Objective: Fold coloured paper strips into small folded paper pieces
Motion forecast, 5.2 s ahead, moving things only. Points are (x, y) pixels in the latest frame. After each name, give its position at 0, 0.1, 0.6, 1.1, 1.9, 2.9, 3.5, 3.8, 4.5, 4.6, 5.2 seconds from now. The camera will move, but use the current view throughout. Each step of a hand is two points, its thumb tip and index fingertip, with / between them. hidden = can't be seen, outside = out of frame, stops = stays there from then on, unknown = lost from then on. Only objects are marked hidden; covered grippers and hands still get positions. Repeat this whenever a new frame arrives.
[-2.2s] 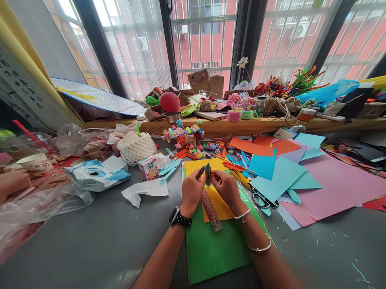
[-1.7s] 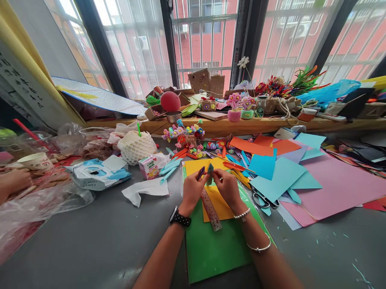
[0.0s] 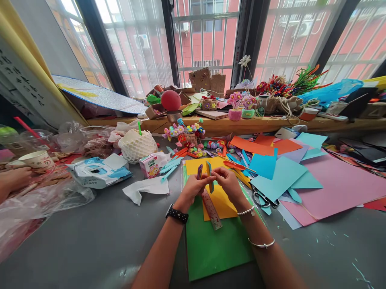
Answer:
dark purple bundle of folded paper: (200, 172) (199, 172) (195, 171) (194, 171) (190, 170) hidden hidden (197, 170) stops
teal folded paper stack: (210, 177) (209, 176) (205, 172) (204, 172) (202, 171) hidden hidden hidden hidden hidden hidden
orange folded paper piece: (234, 165) (234, 165) (234, 165) (236, 158) (201, 164) (218, 172) (216, 170) (209, 164) (209, 169) stops
left hand: (216, 176)/(208, 183) (215, 176)/(208, 183) (210, 172)/(210, 175) (209, 171)/(209, 174) (205, 170)/(199, 177) (206, 176)/(210, 168) (208, 175)/(209, 168) (212, 170)/(211, 178) (210, 171)/(209, 181) stops
right hand: (212, 172)/(212, 176) (217, 168)/(216, 172) (243, 166)/(242, 167) (241, 157)/(240, 160) (211, 171)/(214, 176) (213, 178)/(208, 174) (213, 175)/(210, 174) (213, 168)/(212, 168) (211, 168)/(215, 171) stops

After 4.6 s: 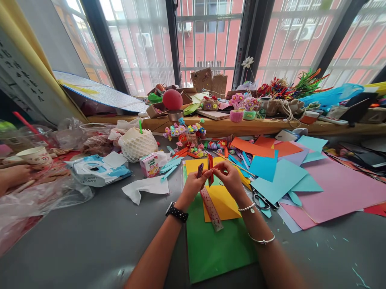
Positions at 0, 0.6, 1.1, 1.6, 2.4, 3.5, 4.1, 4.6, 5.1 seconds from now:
left hand: (211, 171)/(210, 181) (212, 172)/(208, 183) (212, 172)/(209, 182) (213, 174)/(209, 184) (209, 174)/(208, 179) (205, 173)/(206, 177) stops
right hand: (213, 168)/(215, 170) (211, 170)/(214, 172) (212, 170)/(216, 173) (213, 170)/(212, 169) (213, 170)/(213, 173) (209, 173)/(209, 177) (218, 162)/(219, 165) (239, 152)/(239, 152) (238, 149)/(242, 150)

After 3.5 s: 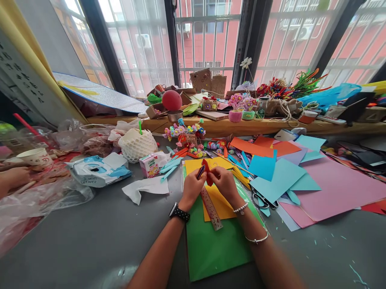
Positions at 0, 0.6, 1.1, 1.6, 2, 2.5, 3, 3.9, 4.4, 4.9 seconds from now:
lilac folded paper piece: hidden hidden hidden hidden (233, 143) (221, 189) (220, 181) (210, 172) stops
left hand: (205, 173)/(206, 177) (202, 173)/(202, 178) (202, 173)/(202, 179) (202, 173)/(203, 177) (203, 172)/(202, 179) (200, 172)/(201, 178) (200, 172)/(201, 177) (209, 174)/(209, 178) (213, 176)/(212, 178) (212, 176)/(213, 179)
right hand: (209, 173)/(209, 177) (217, 162)/(218, 165) (238, 152)/(239, 152) (237, 149)/(242, 150) (232, 144)/(234, 146) (221, 176)/(225, 180) (218, 179)/(222, 182) (211, 170)/(214, 174) stops

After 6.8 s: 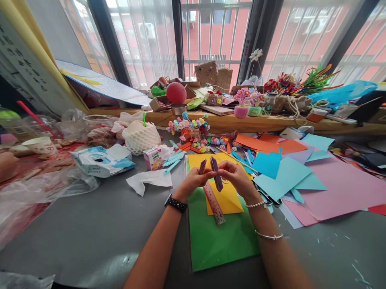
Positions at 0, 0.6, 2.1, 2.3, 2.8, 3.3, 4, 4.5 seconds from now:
dark purple bundle of folded paper: (203, 167) (206, 168) (210, 172) (208, 170) (205, 165) (210, 173) stops
lilac folded paper piece: (217, 173) (218, 175) (220, 171) (217, 172) (223, 170) (218, 174) stops
left hand: (217, 174)/(211, 180) (218, 172)/(208, 182) (220, 175)/(210, 185) (219, 173)/(211, 182) (211, 164)/(213, 173) (218, 170)/(225, 174) (221, 174)/(222, 187) (220, 173)/(220, 187)
right hand: (218, 172)/(218, 171) (219, 171)/(218, 172) (220, 164)/(220, 171) (217, 167)/(219, 174) (227, 163)/(225, 164) (218, 170)/(216, 173) (215, 171)/(218, 176) (216, 170)/(221, 176)

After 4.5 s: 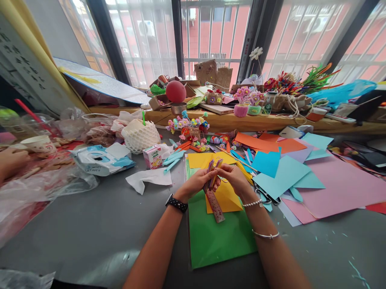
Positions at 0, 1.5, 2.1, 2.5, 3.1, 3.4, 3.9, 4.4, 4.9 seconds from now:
dark purple bundle of folded paper: (210, 173) (212, 178) (213, 183) (214, 182) (212, 176) (214, 179) (214, 176) (215, 176) (216, 170)
right hand: (215, 169)/(220, 175) (215, 169)/(209, 171) (210, 169)/(213, 168) (213, 168)/(214, 171) (217, 169)/(215, 173) (217, 167)/(221, 176) (216, 171)/(216, 175) (216, 169)/(219, 176) (217, 169)/(214, 174)

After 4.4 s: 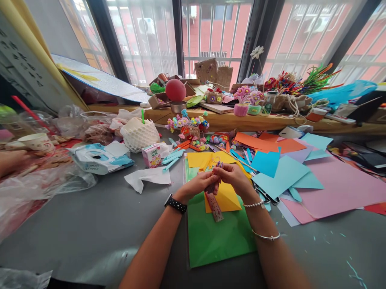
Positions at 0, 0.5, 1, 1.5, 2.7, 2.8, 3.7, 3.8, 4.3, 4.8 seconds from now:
dark purple bundle of folded paper: (215, 176) (215, 170) (217, 167) (216, 164) (213, 163) (213, 163) (214, 165) (214, 165) (207, 176) (206, 177)
left hand: (222, 176)/(219, 188) (218, 173)/(216, 183) (223, 174)/(222, 167) (213, 168)/(216, 163) (211, 167)/(209, 161) (212, 169)/(210, 157) (208, 165)/(211, 160) (207, 164)/(210, 161) (214, 182)/(210, 184) (212, 183)/(209, 188)
right hand: (215, 169)/(218, 176) (216, 168)/(214, 173) (225, 158)/(221, 161) (223, 166)/(222, 161) (222, 167)/(223, 165) (223, 165)/(224, 164) (223, 163)/(223, 164) (223, 164)/(223, 165) (209, 179)/(210, 179) (208, 179)/(206, 180)

